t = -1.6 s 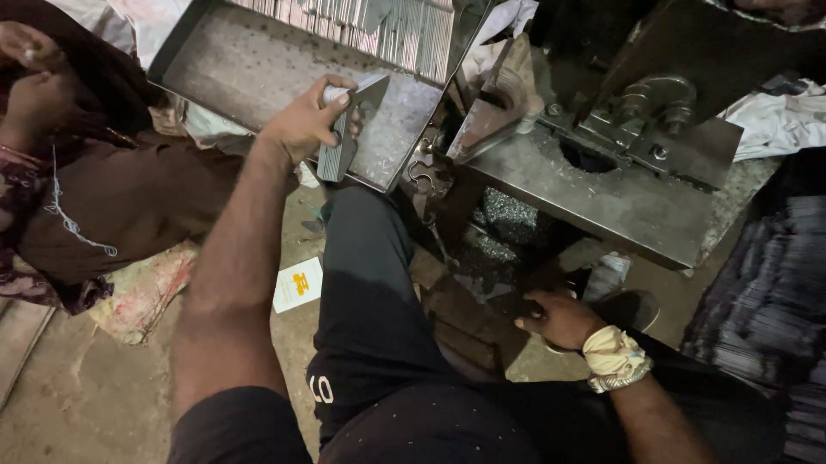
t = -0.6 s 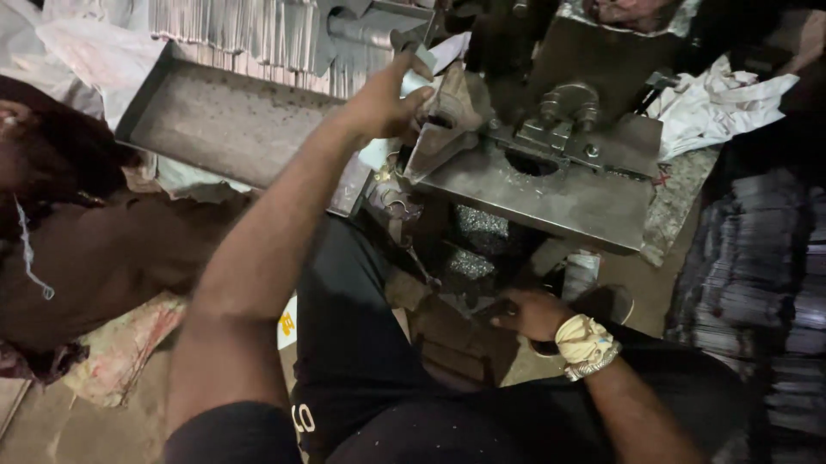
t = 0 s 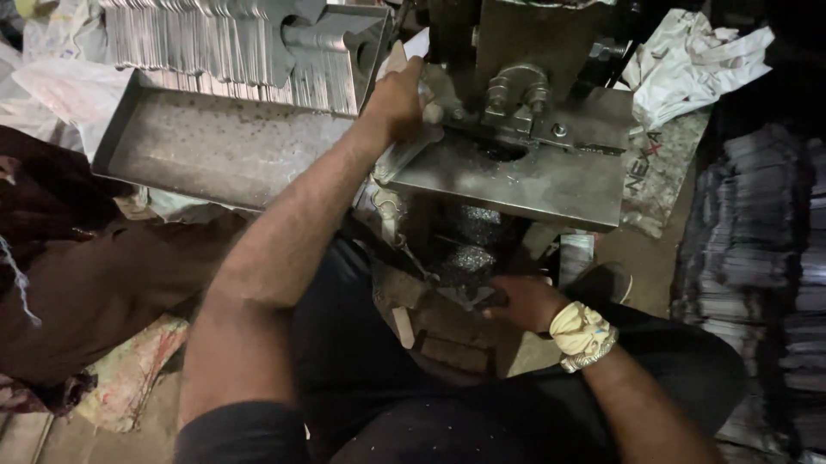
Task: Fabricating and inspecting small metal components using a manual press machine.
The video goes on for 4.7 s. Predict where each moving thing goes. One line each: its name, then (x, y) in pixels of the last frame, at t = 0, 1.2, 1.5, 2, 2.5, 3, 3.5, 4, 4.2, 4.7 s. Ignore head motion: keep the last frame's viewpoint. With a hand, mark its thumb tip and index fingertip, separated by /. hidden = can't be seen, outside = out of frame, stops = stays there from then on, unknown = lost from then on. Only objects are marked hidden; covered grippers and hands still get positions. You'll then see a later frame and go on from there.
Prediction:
flat notched metal plate: hidden hidden (475, 161) (483, 159) (484, 156) (488, 149) (492, 149) (469, 196) (482, 188) (485, 169)
left hand: (428, 100)/(420, 69) (417, 114)/(411, 93) (464, 192)/(477, 173) (487, 202)/(498, 180) (485, 205)/(498, 183) (476, 208)/(492, 182) (480, 217)/(493, 183) (457, 196)/(457, 165) (390, 125)/(390, 99) (395, 129)/(395, 100)
right hand: (485, 314)/(493, 280) (496, 320)/(504, 292) (497, 320)/(506, 293) (494, 328)/(509, 317) (500, 242)/(512, 214) (523, 178)/(516, 161) (484, 231)/(471, 196) (494, 211)/(489, 193) (501, 182)/(496, 194) (509, 158)/(500, 169)

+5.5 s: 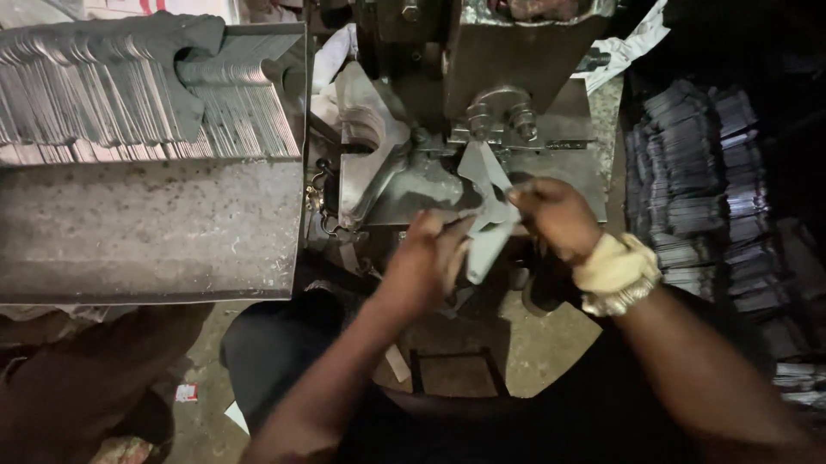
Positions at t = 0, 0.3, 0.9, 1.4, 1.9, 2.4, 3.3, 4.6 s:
flat notched metal plate: (501, 213) (594, 188) (570, 145) (570, 145) (570, 145) (570, 145) hidden hidden
flat notched metal plate: (480, 191) (494, 188) (501, 189) (479, 237) (490, 200) (493, 206) (575, 150) (570, 149)
flat notched metal plate: hidden hidden hidden hidden hidden (414, 143) (504, 184) (481, 219)
left hand: (468, 251)/(473, 217) (488, 240)/(488, 206) (490, 243)/(493, 210) (488, 256)/(488, 218) (383, 176)/(374, 142) (396, 220)/(404, 187) (491, 242)/(492, 208) (375, 175)/(366, 146)
right hand: (513, 191)/(509, 201) (606, 171)/(605, 174) (585, 136)/(598, 122) (498, 250)/(489, 231) (498, 170)/(489, 183) (498, 175)/(491, 187) (581, 128)/(590, 123) (481, 190)/(473, 202)

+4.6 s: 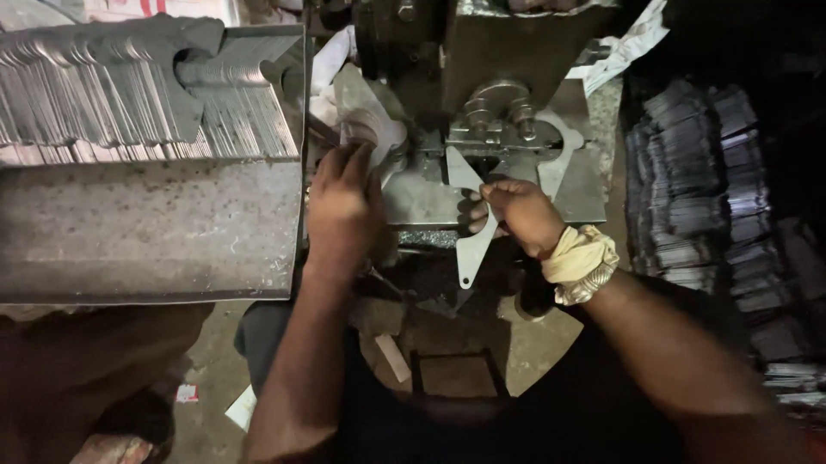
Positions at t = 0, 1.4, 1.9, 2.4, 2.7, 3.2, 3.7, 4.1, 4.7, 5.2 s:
flat notched metal plate: (483, 217) (488, 205) (488, 203) (596, 162) (580, 144) (578, 138) (578, 138) (578, 138) (578, 138) hidden
flat notched metal plate: hidden (460, 192) (484, 180) (511, 181) (515, 184) (497, 179) (497, 209) (488, 202) (537, 217) (587, 146)
flat notched metal plate: hidden hidden hidden hidden hidden hidden hidden (388, 114) (495, 186) (511, 185)
left hand: (374, 173)/(365, 143) (440, 243)/(446, 222) (466, 249)/(474, 221) (498, 237)/(500, 204) (499, 240)/(501, 205) (485, 243)/(492, 215) (383, 180)/(367, 141) (376, 168)/(377, 139) (479, 240)/(482, 206) (493, 242)/(499, 206)
right hand: (483, 187)/(474, 199) (496, 174)/(484, 185) (502, 182)/(494, 192) (609, 147)/(608, 146) (583, 133)/(597, 122) (502, 234)/(482, 196) (503, 189)/(496, 198) (497, 170)/(483, 184) (552, 201)/(543, 199) (597, 124)/(605, 121)

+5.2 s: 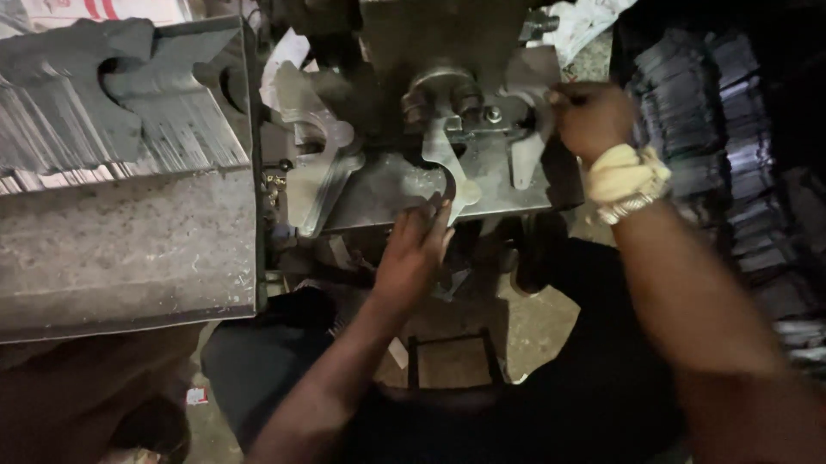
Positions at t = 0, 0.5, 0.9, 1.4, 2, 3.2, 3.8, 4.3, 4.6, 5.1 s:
flat notched metal plate: (537, 122) (514, 116) (514, 116) (514, 116) (514, 116) hidden hidden hidden hidden hidden
flat notched metal plate: (456, 178) (425, 198) (392, 266) (418, 200) (430, 215) (487, 144) stops
flat notched metal plate: hidden hidden hidden hidden (416, 179) (432, 177) (442, 202) (438, 201) (434, 205) (548, 153)
flat notched metal plate: hidden hidden hidden hidden hidden hidden hidden (305, 134) (400, 189) (451, 181)
left hand: (448, 239)/(447, 202) (439, 239)/(438, 206) (395, 255)/(385, 210) (308, 188)/(297, 157) (400, 258)/(410, 228) (438, 246)/(439, 214) (318, 202)/(283, 163) (307, 196)/(302, 162) (390, 267)/(394, 234) (446, 240)/(441, 205)
right hand: (548, 95)/(557, 91) (505, 176)/(493, 145) (446, 241)/(433, 222) (442, 166)/(434, 178) (458, 177)/(454, 189) (471, 226)/(441, 185) (449, 175)/(441, 188) (444, 168)/(435, 181) (447, 176)/(439, 182) (563, 128)/(559, 123)

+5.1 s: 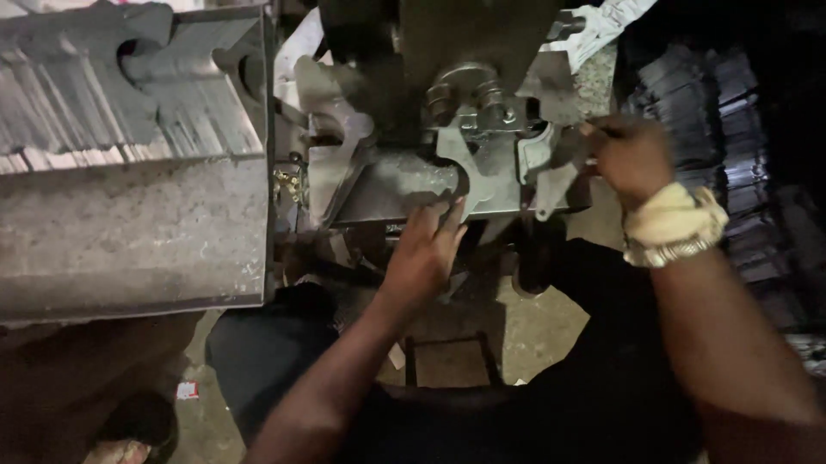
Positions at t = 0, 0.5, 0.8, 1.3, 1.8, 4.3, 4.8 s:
flat notched metal plate: (568, 155) (550, 121) stops
flat notched metal plate: (472, 175) (468, 173) (462, 169) (465, 203) (459, 197) (441, 186) (449, 188)
left hand: (463, 234)/(461, 198) (461, 235)/(459, 198) (457, 241)/(463, 212) (339, 182)/(320, 146) (354, 176)/(351, 156) unknown
right hand: (585, 130)/(581, 126) (566, 120)/(572, 96) (481, 226)/(459, 185) (474, 180)/(463, 185) (467, 161)/(453, 174) (461, 163)/(456, 182) (472, 158)/(461, 179)

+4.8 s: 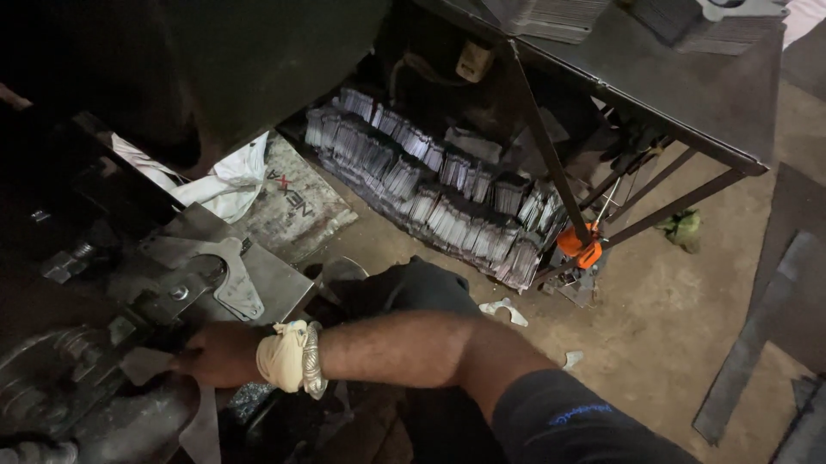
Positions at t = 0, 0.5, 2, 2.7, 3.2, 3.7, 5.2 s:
flat notched metal plate: (191, 391) (198, 416) (194, 287) (194, 287) (194, 287) (194, 287) hidden
flat notched metal plate: hidden hidden (110, 455) (152, 453) (141, 447) (206, 391) (140, 345)
flat notched metal plate: hidden hidden hidden hidden outside (109, 451) (168, 442)
right hand: (170, 365)/(194, 373) (171, 379)/(187, 375) (176, 381)/(141, 383) (143, 424)/(161, 434) (122, 410)/(134, 424) (202, 357)/(203, 353) (153, 434)/(165, 436)

